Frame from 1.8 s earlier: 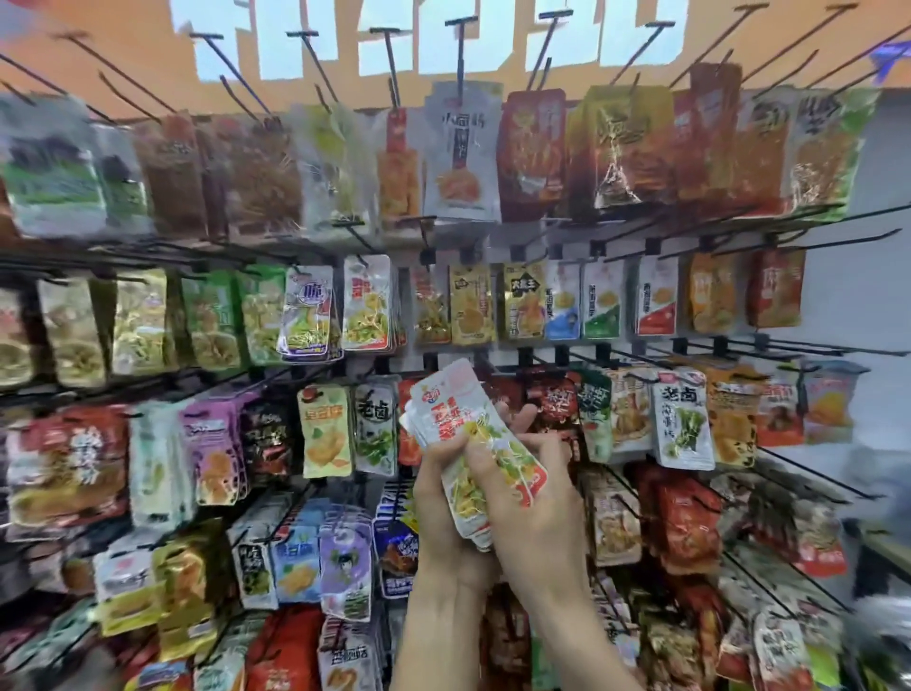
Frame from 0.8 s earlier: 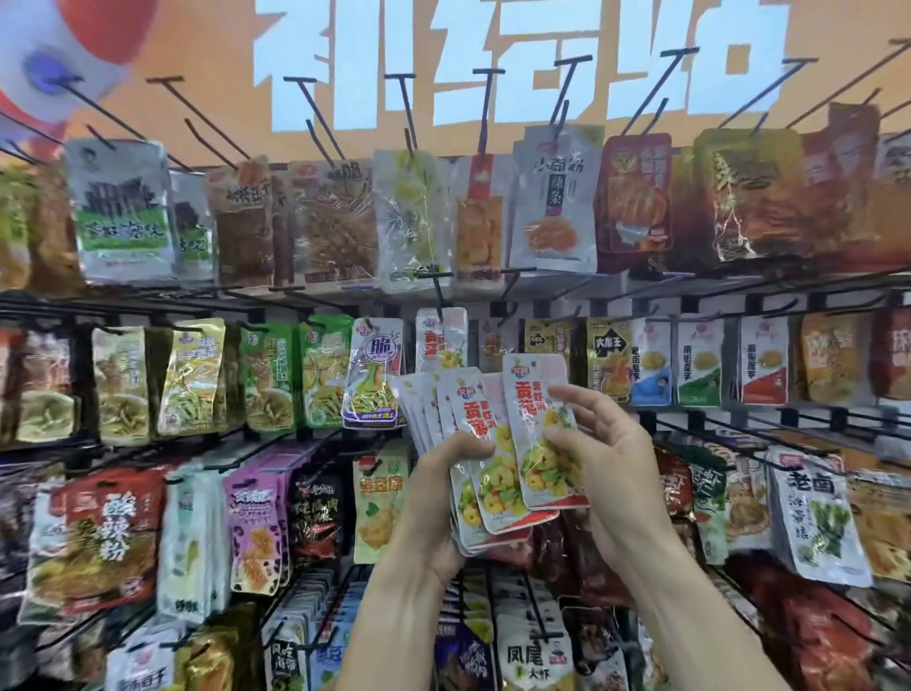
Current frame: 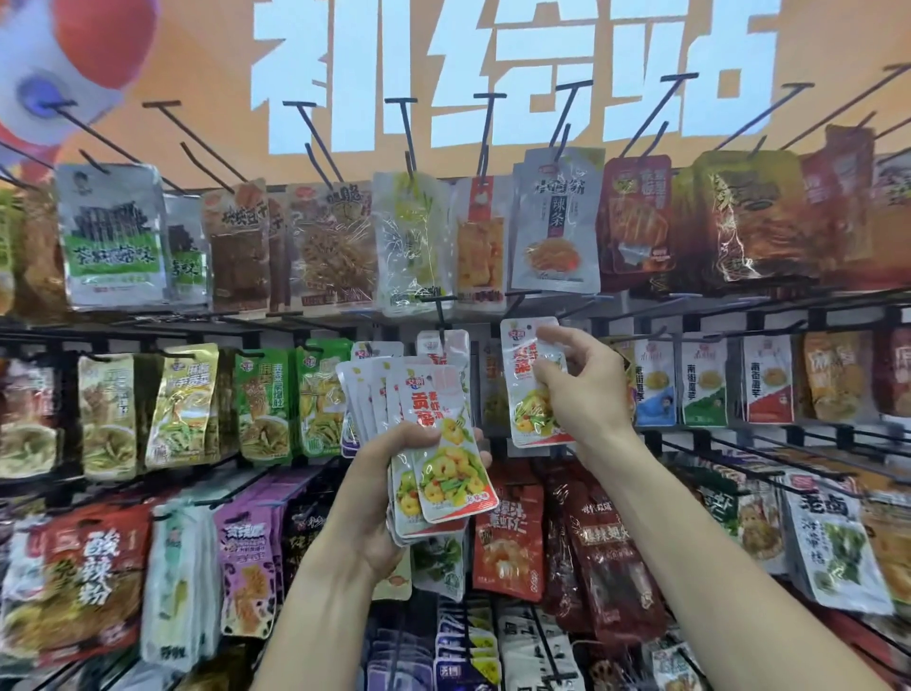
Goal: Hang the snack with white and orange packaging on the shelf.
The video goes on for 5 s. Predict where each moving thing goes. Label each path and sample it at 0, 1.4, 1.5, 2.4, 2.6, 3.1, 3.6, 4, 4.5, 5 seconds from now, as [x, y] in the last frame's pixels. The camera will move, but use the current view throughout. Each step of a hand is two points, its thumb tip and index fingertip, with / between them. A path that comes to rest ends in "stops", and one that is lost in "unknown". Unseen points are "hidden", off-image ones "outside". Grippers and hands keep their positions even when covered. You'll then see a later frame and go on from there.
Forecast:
stack of white and red snack packets: [410, 447] [353, 437] [362, 441] [339, 437] [336, 434] [338, 439] [354, 444] [355, 434] [340, 428] [352, 428]
white and red snack packet: [535, 382] [410, 374] [410, 374] hidden hidden hidden hidden hidden hidden hidden
white and red snack packet: [444, 442] [394, 436] [404, 439] [443, 382] [443, 385] [442, 380] [429, 368] hidden hidden hidden
white and red snack packet: hidden hidden hidden [363, 446] [359, 446] [364, 450] [392, 455] [443, 392] [443, 387] [431, 363]
white and red snack packet: hidden hidden hidden hidden hidden hidden hidden [375, 445] [353, 436] [383, 456]
left hand: [447, 442]/[473, 437] [396, 437]/[408, 430] [408, 438]/[424, 434] [392, 419]/[407, 428] [385, 418]/[400, 424] [387, 423]/[396, 421] [409, 427]/[428, 425] [403, 405]/[415, 410] [385, 400]/[391, 411] [413, 428]/[422, 428]
right hand: [543, 360]/[544, 326] [440, 370]/[450, 360] [411, 386]/[430, 381] [431, 346]/[454, 311] [431, 349]/[452, 312] [447, 346]/[458, 323] [393, 403]/[413, 404] [446, 339]/[467, 329] [450, 334]/[452, 319] [389, 397]/[409, 403]

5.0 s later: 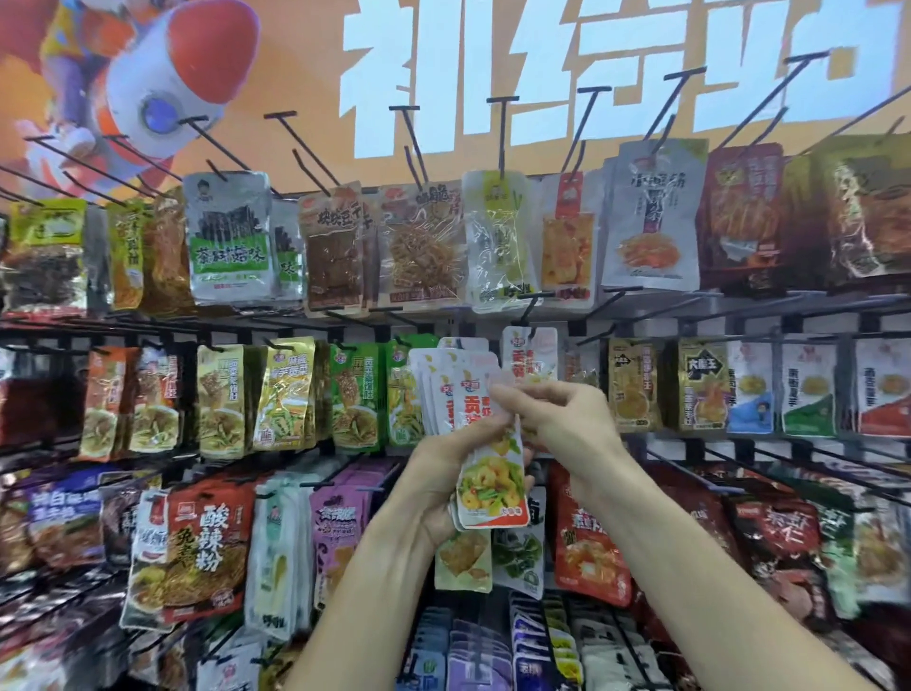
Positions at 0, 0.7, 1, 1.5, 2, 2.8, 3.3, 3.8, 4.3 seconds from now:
stack of white and red snack packets: [455, 420] [448, 438] [444, 432] [450, 401] [456, 413] [447, 397] [455, 409] [471, 399] [464, 411]
white and red snack packet: [488, 449] [541, 388] [531, 386] [529, 359] hidden hidden hidden hidden hidden
white and red snack packet: hidden [465, 448] [461, 443] [503, 449] [537, 387] [530, 354] hidden hidden hidden
white and red snack packet: hidden hidden hidden hidden [467, 424] [504, 439] [535, 382] [524, 370] hidden
white and red snack packet: hidden hidden hidden hidden hidden hidden hidden [485, 407] [531, 390]
left hand: [517, 423]/[523, 423] [476, 386]/[483, 401] [472, 409]/[469, 414] [519, 424]/[510, 411] [471, 398]/[489, 413] [502, 409]/[505, 402] [466, 395]/[486, 411] [484, 380]/[516, 387] [483, 385]/[519, 401]
right hand: [492, 391]/[507, 398] [552, 330]/[550, 319] [549, 334]/[545, 326] [481, 393]/[496, 397] [543, 336]/[558, 320] [494, 385]/[507, 386] [541, 339]/[542, 318] [536, 346]/[538, 328] [533, 347]/[568, 333]

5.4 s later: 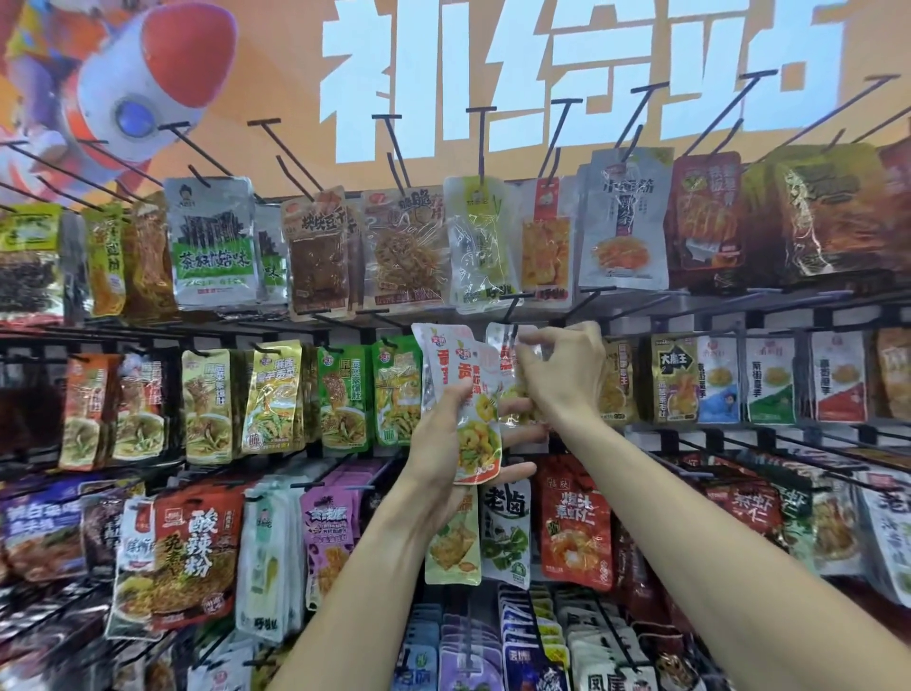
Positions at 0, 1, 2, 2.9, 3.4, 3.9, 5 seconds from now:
stack of white and red snack packets: [463, 402] [438, 367] [470, 379] hidden hidden hidden hidden
white and red snack packet: [474, 410] [522, 382] hidden hidden hidden hidden hidden
white and red snack packet: hidden hidden [477, 386] [516, 378] [519, 386] hidden hidden
white and red snack packet: hidden hidden hidden [484, 329] [493, 344] [511, 380] [514, 384]
left hand: [469, 379]/[510, 385] [465, 371]/[461, 385] [469, 369]/[520, 385] [507, 331]/[504, 326] [512, 337]/[511, 341] [537, 379]/[529, 412] [502, 365]/[500, 316]
right hand: [519, 339]/[520, 334] [521, 332]/[534, 317] [508, 332]/[521, 330] [508, 332]/[523, 313] [519, 337]/[516, 326] [537, 345]/[562, 343] [509, 347]/[522, 323]

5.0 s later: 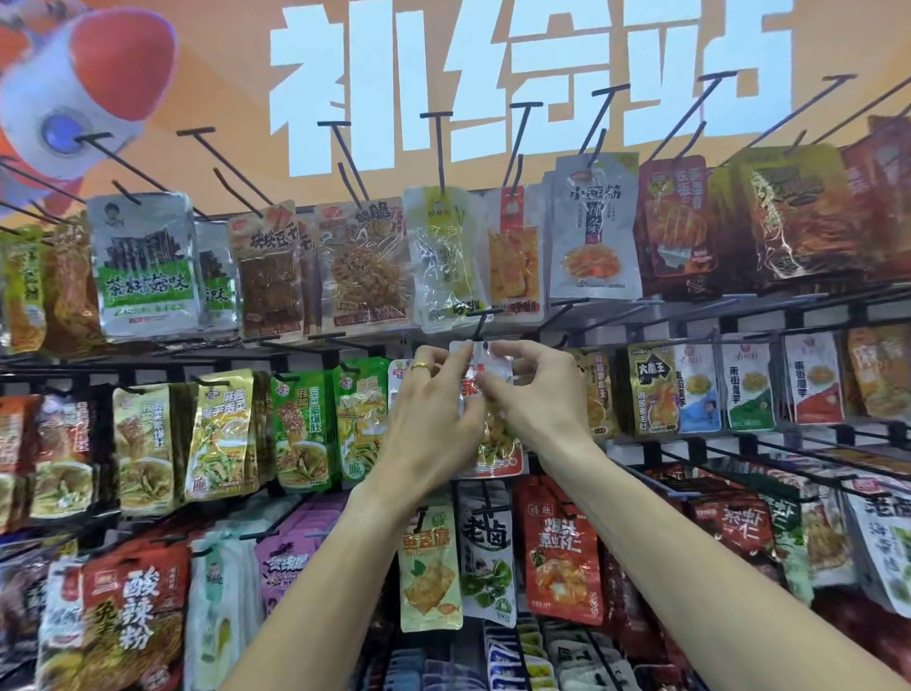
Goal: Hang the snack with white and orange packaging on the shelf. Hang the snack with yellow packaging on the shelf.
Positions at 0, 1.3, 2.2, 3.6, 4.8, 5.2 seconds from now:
left hand: [472, 388]/[468, 334] [491, 430]/[452, 384] [476, 424]/[458, 360] outside unknown
right hand: [479, 367]/[492, 341] [495, 415]/[511, 388] [503, 432]/[513, 373] outside unknown

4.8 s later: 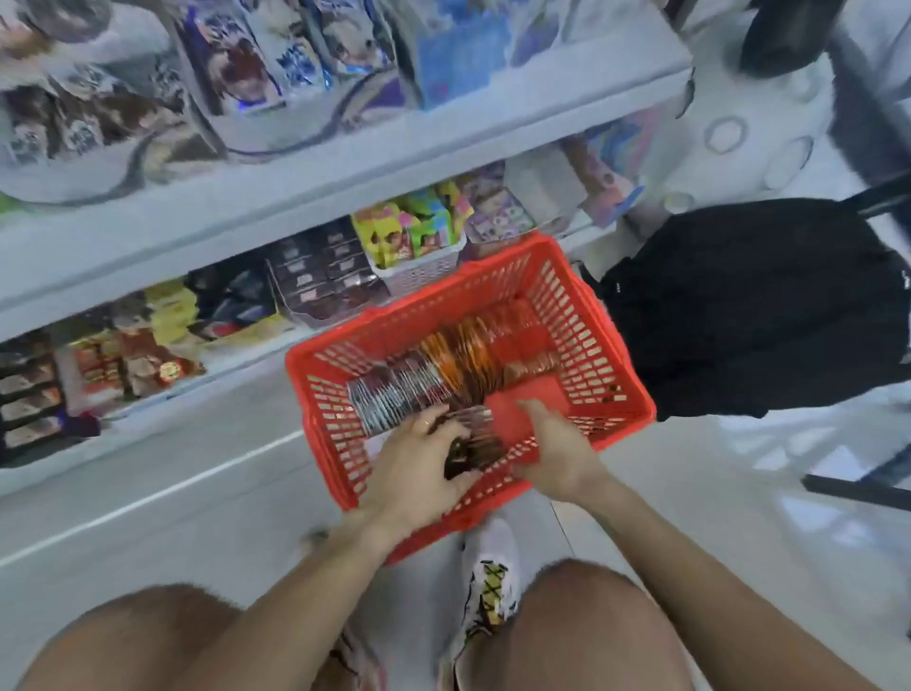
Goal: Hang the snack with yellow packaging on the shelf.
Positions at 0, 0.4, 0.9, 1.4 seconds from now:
bunch of white and orange snack packets: [478, 435] [488, 441] [491, 430] [471, 379]
left hand: [481, 471]/[469, 430] [480, 447]/[473, 430] [469, 406]/[455, 420] [441, 356]/[439, 356]
right hand: [514, 470]/[521, 407] [505, 456]/[490, 395] [498, 454]/[487, 374] [469, 411]/[451, 364]

